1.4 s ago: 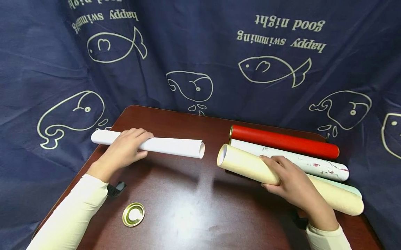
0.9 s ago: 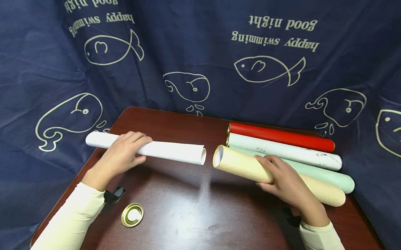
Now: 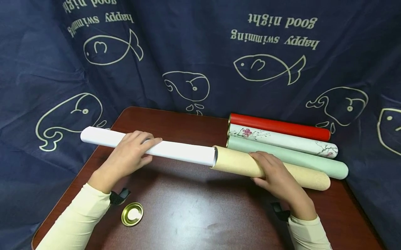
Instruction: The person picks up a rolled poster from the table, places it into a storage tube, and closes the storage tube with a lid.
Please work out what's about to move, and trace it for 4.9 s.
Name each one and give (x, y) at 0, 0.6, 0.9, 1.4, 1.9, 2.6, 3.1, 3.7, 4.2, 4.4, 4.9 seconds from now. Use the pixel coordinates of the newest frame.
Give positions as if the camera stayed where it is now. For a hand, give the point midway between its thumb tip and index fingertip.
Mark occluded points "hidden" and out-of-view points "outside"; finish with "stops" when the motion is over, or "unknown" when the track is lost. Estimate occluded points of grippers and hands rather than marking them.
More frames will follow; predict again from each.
white rolled poster: (149, 147) (149, 144) (155, 149) (163, 153) (162, 155) (171, 160) (179, 162) (180, 163) (193, 165) (198, 165) hidden
pale yellow storage tube: (271, 169) (269, 166) (265, 165) (262, 166) stops
left hand: (159, 148) (171, 148) (182, 153) (204, 159) (189, 161) (184, 163) (199, 166) (168, 162) (191, 166) (201, 167) (206, 163)
right hand: (255, 166) (252, 163) (248, 163) (244, 165) stops

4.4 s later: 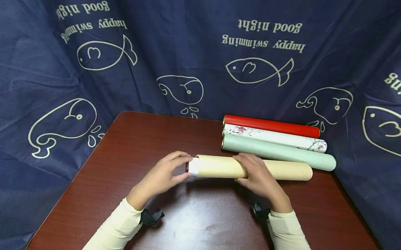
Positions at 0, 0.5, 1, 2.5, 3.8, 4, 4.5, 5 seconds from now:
round gold metal lid: (129, 219) (129, 219) hidden (130, 217) (174, 174) (187, 168) (194, 166) (193, 169)
left hand: (196, 168) (201, 164) (195, 168) (143, 220) (185, 174) (197, 168) (204, 166) (201, 169)

